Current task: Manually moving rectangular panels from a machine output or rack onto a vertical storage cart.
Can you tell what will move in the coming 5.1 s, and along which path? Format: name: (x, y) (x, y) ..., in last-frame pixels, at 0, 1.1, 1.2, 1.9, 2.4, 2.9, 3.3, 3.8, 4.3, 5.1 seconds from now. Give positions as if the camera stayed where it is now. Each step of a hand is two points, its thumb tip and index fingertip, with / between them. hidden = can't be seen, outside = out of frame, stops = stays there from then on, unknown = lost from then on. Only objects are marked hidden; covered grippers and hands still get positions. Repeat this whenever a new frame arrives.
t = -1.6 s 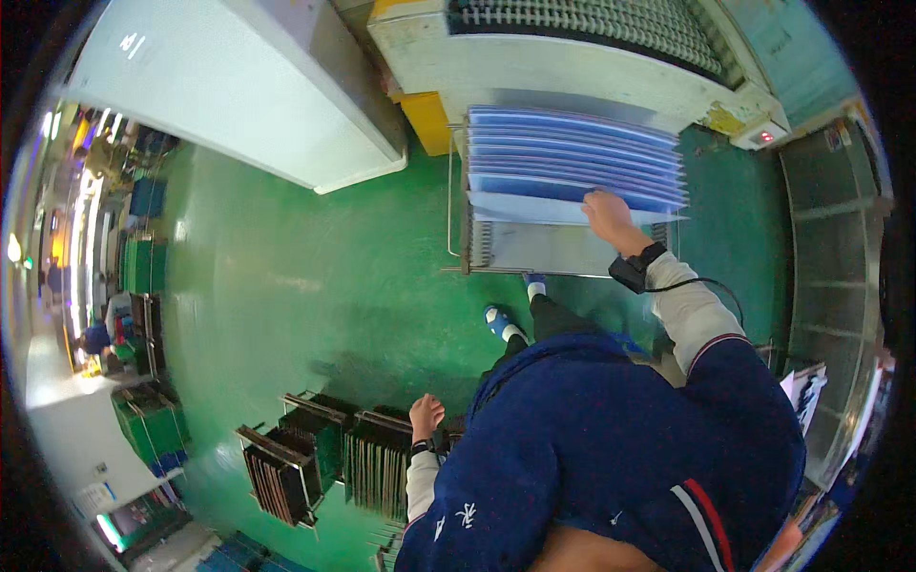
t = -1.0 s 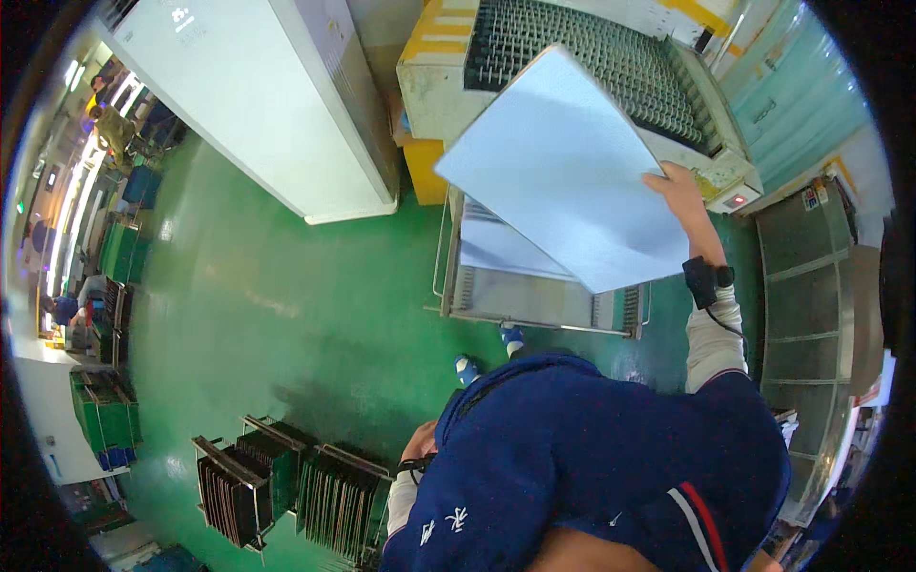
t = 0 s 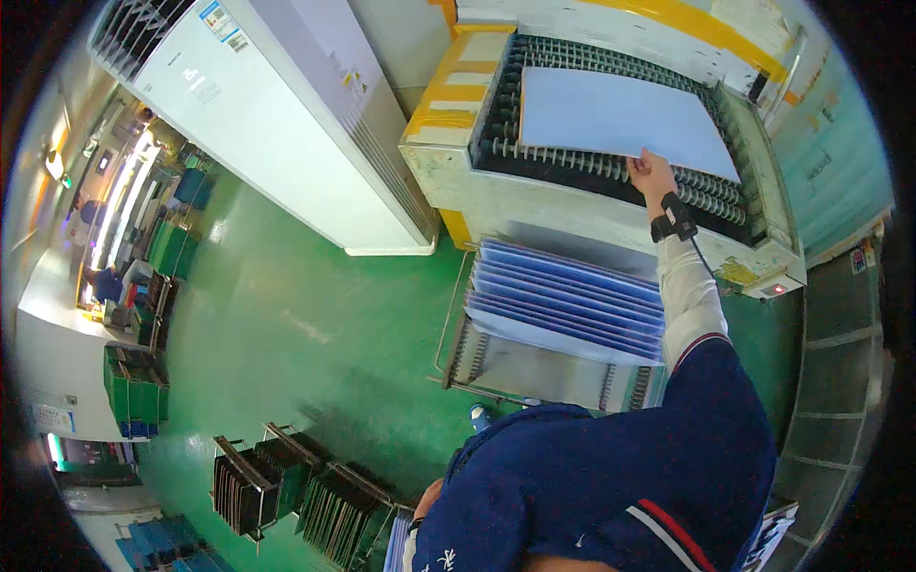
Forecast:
light blue rectangular panel: (625, 117) (617, 97) (617, 98) (615, 80) stops
light blue rectangular panel: (561, 340) (561, 340) (561, 340) (561, 340) (561, 340) (538, 338) (541, 338) (589, 255) (628, 179) (628, 130)
left hand: (453, 484)/(453, 476) (464, 498)/(463, 486) (465, 499)/(465, 488) (462, 475)/(465, 476) (451, 481)/(455, 477) (442, 498)/(451, 490) (444, 496)/(451, 482) (444, 487)/(451, 475) (454, 495)/(458, 481) (460, 484)/(460, 473)
right hand: (646, 152)/(646, 155) (604, 139)/(608, 122) (604, 136)/(609, 119) (571, 310)/(568, 301) (565, 350)/(563, 332) (561, 331)/(567, 325) (566, 330)/(572, 322) (662, 266)/(662, 257) (675, 213)/(674, 211) (635, 173)/(631, 173)

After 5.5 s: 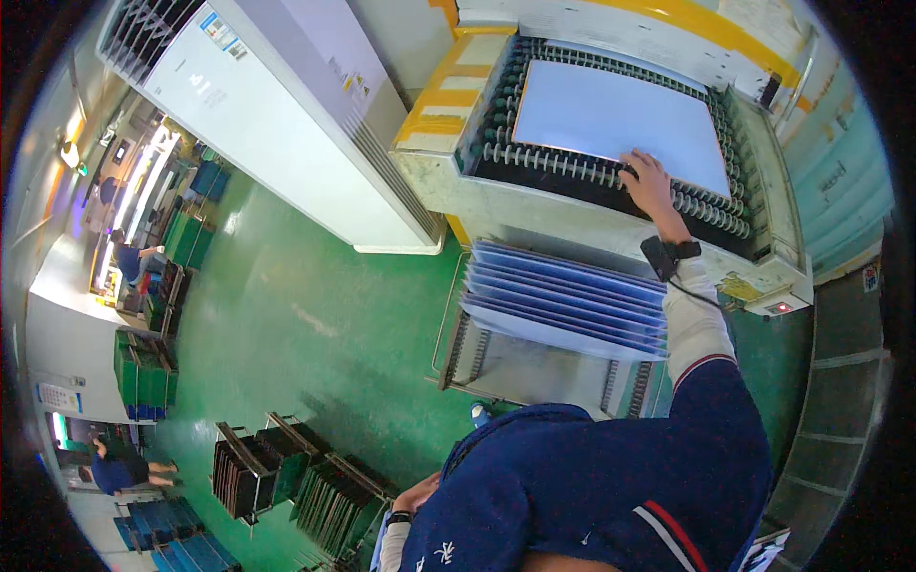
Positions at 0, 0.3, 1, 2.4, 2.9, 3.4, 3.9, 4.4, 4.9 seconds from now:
light blue rectangular panel: (624, 122) (627, 116) (623, 71) stops
light blue rectangular panel: (561, 336) (561, 336) (561, 336) (547, 338) (590, 253) (627, 180) (617, 157) (621, 146) (623, 126)
left hand: (445, 482)/(444, 471) (445, 484)/(442, 471) (439, 483)/(443, 471) (427, 493)/(434, 481) (426, 486)/(433, 473) (431, 476)/(429, 463) (436, 474)/(435, 464) (439, 475)/(437, 465) (445, 481)/(443, 471)
right hand: (624, 174)/(626, 158) (622, 167)/(627, 151) (562, 338)/(562, 328) (566, 328)/(574, 323) (668, 270)/(667, 262) (671, 229)/(672, 227) (652, 210)/(639, 220) (625, 193)/(632, 176) (624, 168)/(630, 151)

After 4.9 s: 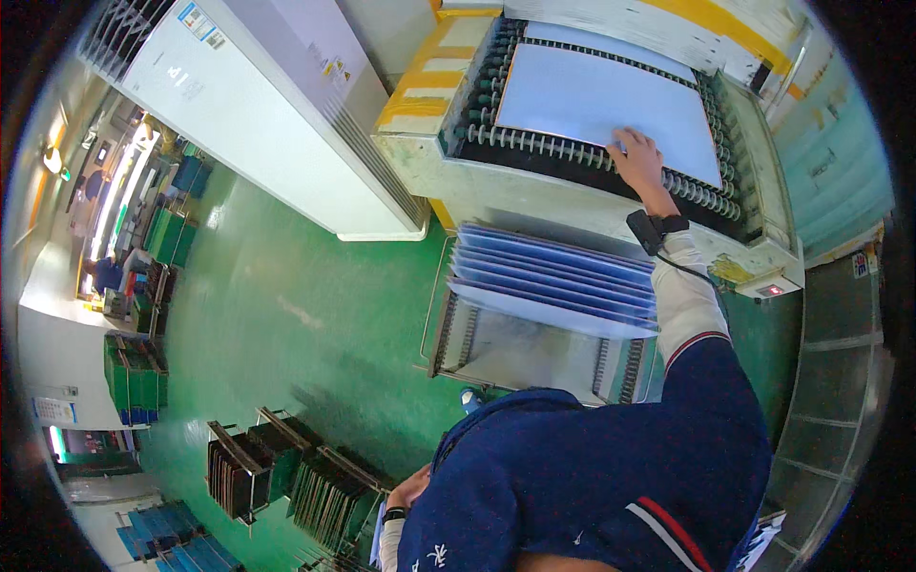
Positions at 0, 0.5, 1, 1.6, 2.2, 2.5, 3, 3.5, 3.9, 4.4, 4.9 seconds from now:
light blue rectangular panel: (613, 106) (611, 112) (577, 119) stops
light blue rectangular panel: (548, 312) (548, 312) (548, 312) (548, 312) (539, 312) (544, 308) (565, 244) (612, 179) (611, 154) (607, 143) (609, 134)
left hand: (439, 471)/(437, 461) (439, 477)/(438, 465) (435, 477)/(431, 461) (422, 485)/(422, 469) (429, 492)/(433, 478) (431, 488)/(433, 473) (427, 476)/(429, 460) (428, 472)/(428, 455) (421, 475)/(428, 462) (427, 473)/(432, 461) (431, 477)/(433, 465)
right hand: (612, 149)/(619, 132) (613, 153)/(619, 140) (556, 278)/(556, 270) (549, 314)/(550, 303) (556, 315)/(563, 309) (560, 312)/(566, 307) (636, 267)/(640, 259) (676, 226)/(674, 223) (648, 208)/(643, 210) (636, 199)/(623, 206) (633, 189)/(615, 191)

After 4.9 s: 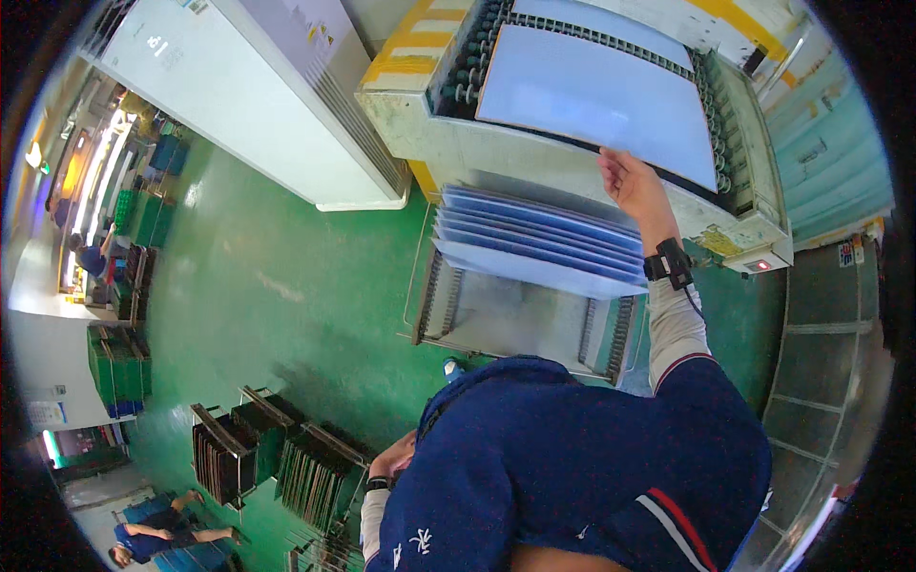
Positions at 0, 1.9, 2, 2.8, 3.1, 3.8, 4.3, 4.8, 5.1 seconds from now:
light blue rectangular panel: (601, 97) (612, 27) stops
light blue rectangular panel: (537, 272) (527, 273) (527, 269) (601, 163) (600, 151) (604, 131) (609, 116) (608, 110) (608, 106)
left hand: (419, 449)/(420, 436) (434, 447)/(432, 429) (433, 445)/(430, 428) (420, 426)/(416, 409) (411, 433)/(417, 419) (413, 432)/(419, 418) (418, 433)/(423, 420) stops
right hand: (625, 152)/(606, 154) (545, 270)/(548, 264) (546, 269)/(549, 262) (671, 206)/(662, 197) (660, 209)/(655, 198) (622, 192)/(610, 197) (623, 173)/(611, 179) (620, 163)/(610, 169) (616, 160)/(602, 167)

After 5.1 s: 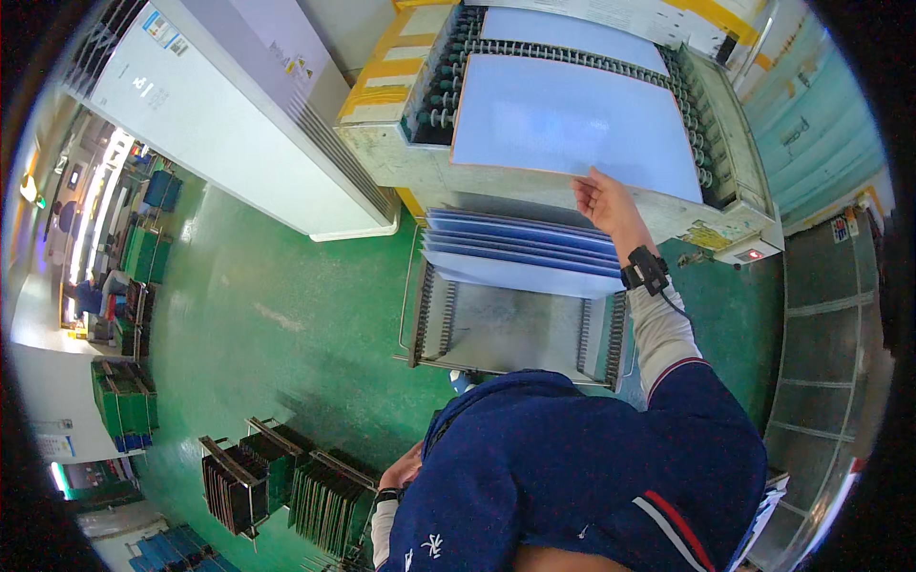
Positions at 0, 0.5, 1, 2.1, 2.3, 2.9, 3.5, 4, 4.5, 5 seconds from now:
light blue rectangular panel: (577, 117) (576, 41) stops
light blue rectangular panel: (522, 275) (522, 275) (522, 275) (506, 274) (496, 274) (501, 273) (495, 276) (501, 286) (536, 228) (603, 140)
left hand: (424, 455)/(428, 445) (427, 459)/(429, 447) (428, 455)/(428, 440) (429, 465)/(437, 457) (423, 467)/(433, 460) (422, 464)/(432, 453) (440, 460)/(447, 448) (456, 458)/(459, 447) (450, 444)/(451, 433) (439, 452)/(442, 441)
right hand: (593, 170)/(580, 178) (555, 206)/(551, 220) (534, 279)/(538, 267) (542, 263)/(554, 259) (537, 262)/(545, 253) (547, 259)/(557, 252) (545, 259)/(554, 255) (541, 268)/(547, 264) (616, 212)/(613, 199) (634, 194)/(632, 187)

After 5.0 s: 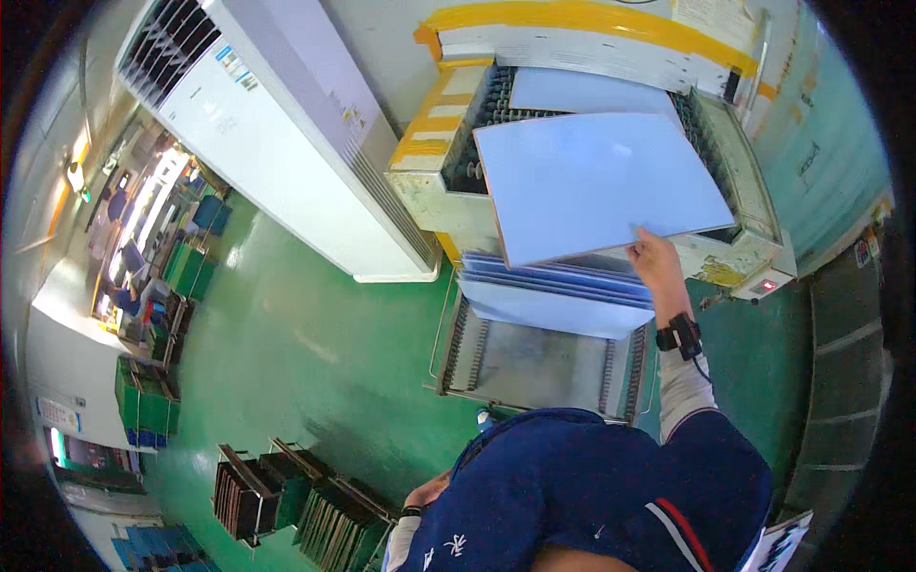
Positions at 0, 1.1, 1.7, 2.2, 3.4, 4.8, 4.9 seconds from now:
light blue rectangular panel: (601, 183) (591, 160) (566, 139) stops
light blue rectangular panel: (551, 310) (551, 310) (551, 310) (551, 310) (541, 309) (592, 200) (594, 198)
right hand: (642, 233)/(641, 228) (599, 210)/(585, 220) (556, 300)/(557, 293) (554, 323)/(551, 309) (557, 301)/(561, 297) (636, 243)/(636, 240) (633, 244)/(632, 242)

